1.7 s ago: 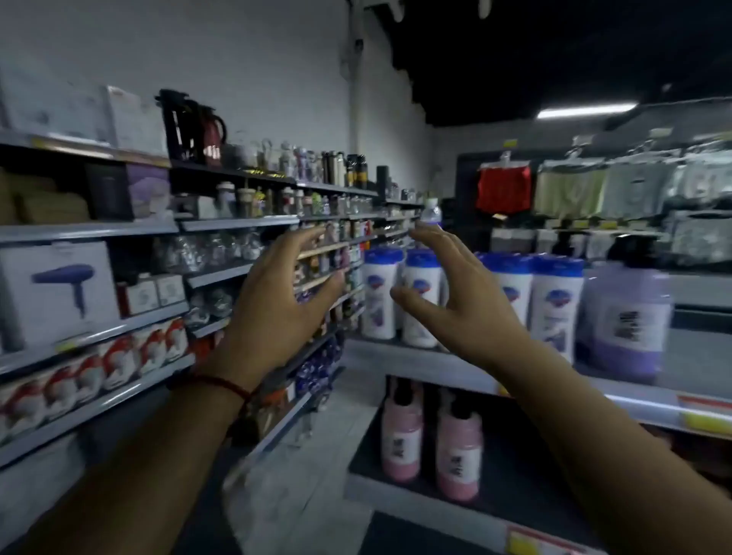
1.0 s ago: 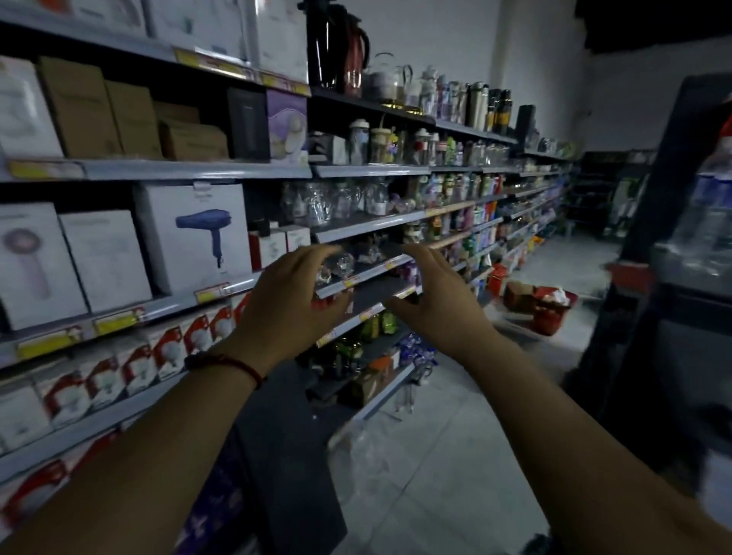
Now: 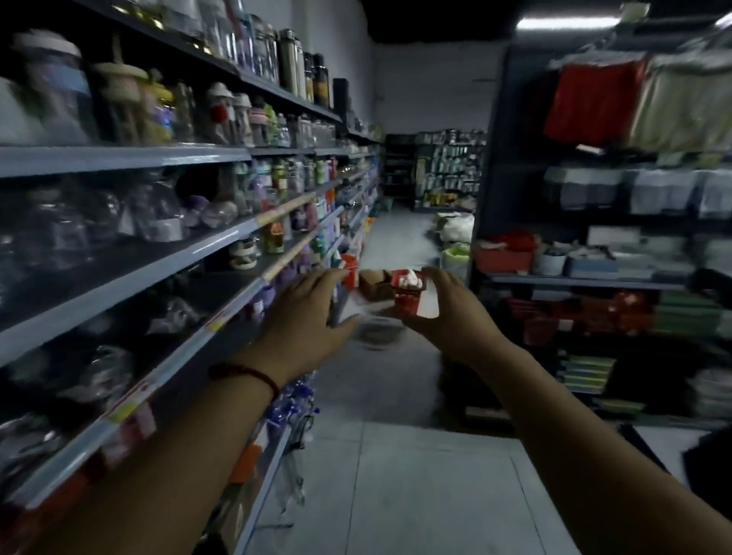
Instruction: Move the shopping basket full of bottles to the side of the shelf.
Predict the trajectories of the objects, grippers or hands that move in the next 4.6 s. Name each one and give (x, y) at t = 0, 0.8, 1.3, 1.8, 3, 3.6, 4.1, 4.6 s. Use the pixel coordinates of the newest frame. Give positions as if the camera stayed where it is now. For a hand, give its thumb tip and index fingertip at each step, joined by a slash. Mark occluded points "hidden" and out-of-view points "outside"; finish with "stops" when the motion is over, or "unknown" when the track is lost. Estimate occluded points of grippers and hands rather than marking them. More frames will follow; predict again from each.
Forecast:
left hand: (362, 313)/(348, 267) (356, 229)/(354, 216) (376, 223)/(374, 216) (373, 218)/(374, 214) (406, 239)/(407, 241) (412, 264)/(410, 267) (415, 269)/(411, 273) (419, 264)/(413, 264)
right hand: (403, 314)/(420, 269) (373, 231)/(382, 214) (387, 222)/(393, 218) (384, 221)/(389, 221) (414, 252)/(415, 255) (406, 279)/(408, 286) (407, 287)/(407, 292) (393, 274)/(393, 279)

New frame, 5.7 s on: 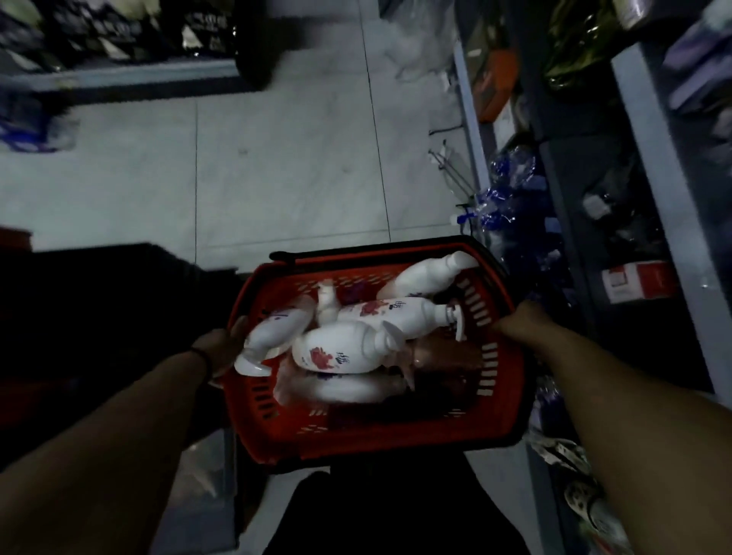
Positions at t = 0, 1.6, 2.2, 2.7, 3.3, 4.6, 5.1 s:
red shopping basket: (375, 355) outside outside outside outside outside outside
left hand: (240, 325)/(240, 341) outside outside outside outside outside unknown
right hand: (481, 329)/(495, 320) outside outside outside outside outside outside

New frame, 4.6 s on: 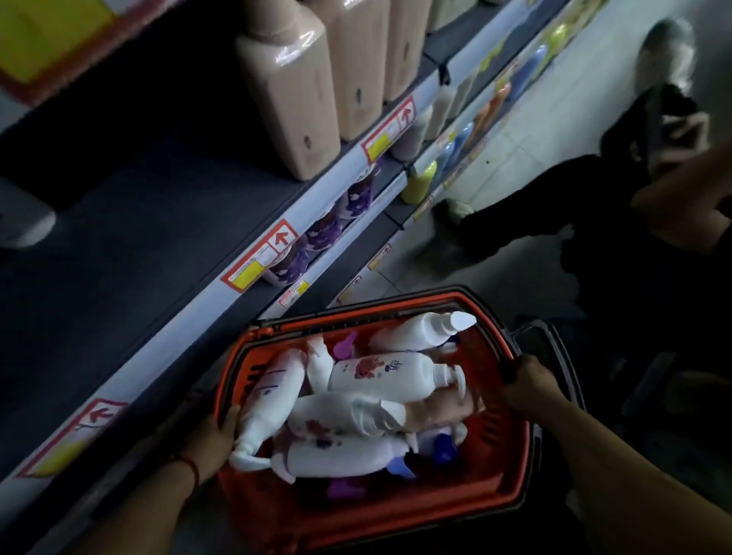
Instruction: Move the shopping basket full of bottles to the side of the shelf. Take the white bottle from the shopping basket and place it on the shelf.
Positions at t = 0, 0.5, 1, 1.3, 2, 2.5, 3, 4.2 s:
red shopping basket: (375, 421) (400, 357) (411, 302) (409, 293) stops
white pump bottle with red flower label: (340, 417) (340, 417) (340, 417) (340, 417) (393, 311) (402, 326) (399, 350) (407, 305)
white pump bottle with red flower label: (270, 400) (270, 400) (270, 400) (270, 400) (348, 309) (366, 352) (372, 369) (356, 329)
right hand: (486, 383)/(510, 377) (468, 292)/(480, 276) (473, 249)/(482, 239) (457, 245)/(478, 220) (400, 306)/(398, 286) (377, 344)/(377, 316) (395, 364)/(398, 329) (415, 317)/(414, 303)

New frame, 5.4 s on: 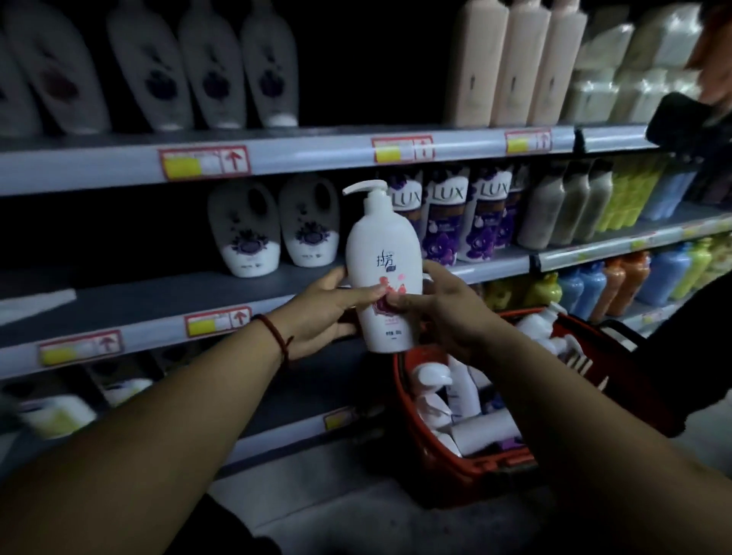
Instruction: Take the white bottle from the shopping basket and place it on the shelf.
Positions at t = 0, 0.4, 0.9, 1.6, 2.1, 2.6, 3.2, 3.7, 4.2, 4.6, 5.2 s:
white pump bottle with red flower label: (384, 275) (259, 168) outside outside outside stops
white pump bottle with red flower label: (431, 383) (431, 383) (431, 383) (431, 383) (431, 383) (431, 383) (431, 383) (431, 383) (431, 383) (431, 383) (432, 358)
left hand: (384, 290)/(381, 268) (250, 209)/(261, 196) outside outside outside outside outside (143, 151)/(127, 116) (403, 273)/(393, 241) (455, 355)/(446, 327) (439, 352)/(435, 336)
right hand: (388, 303)/(391, 276) (268, 196)/(273, 176) outside outside outside outside outside (184, 137)/(188, 75) (429, 264)/(433, 223) (477, 340)/(484, 308) (467, 387)/(470, 358)

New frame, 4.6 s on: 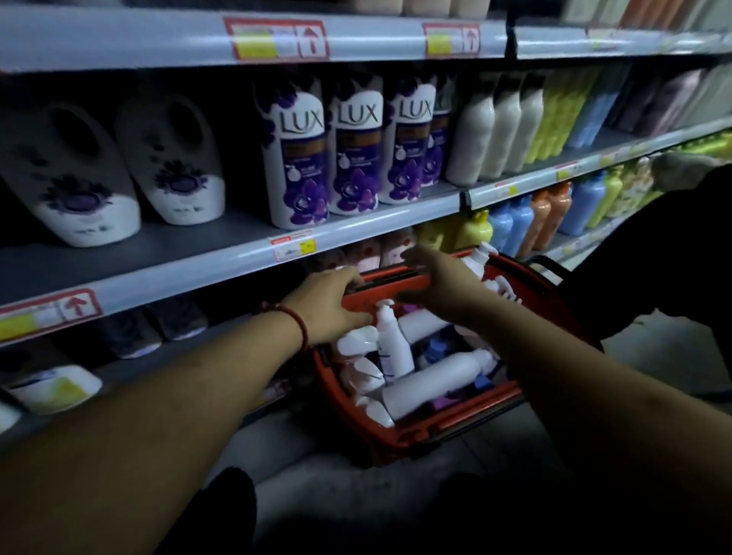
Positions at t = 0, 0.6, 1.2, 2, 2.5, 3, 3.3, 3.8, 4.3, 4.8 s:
white pump bottle with red flower label: (357, 342) (355, 319) (349, 292) (314, 236) outside hidden outside outside outside outside
left hand: (373, 319)/(363, 284) (360, 313)/(356, 294) (359, 254)/(353, 248) (300, 270)/(300, 247) outside unknown
right hand: (399, 297)/(407, 257) (394, 348)/(398, 314) (366, 330)/(382, 300) (308, 250)/(308, 250) outside unknown

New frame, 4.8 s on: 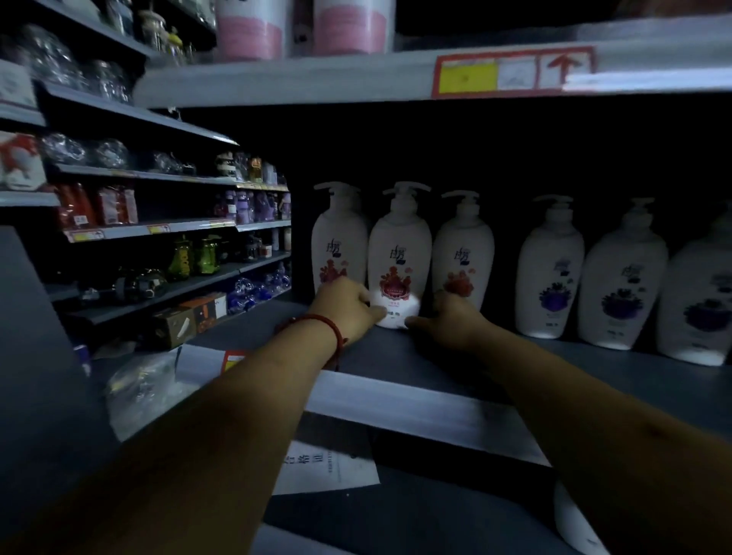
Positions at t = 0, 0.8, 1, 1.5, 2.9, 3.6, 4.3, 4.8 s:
left hand: (384, 307)/(373, 312) outside/(587, 440) outside/(726, 513) outside outside outside outside outside
right hand: (404, 320)/(421, 310) outside/(673, 421) outside outside outside unknown

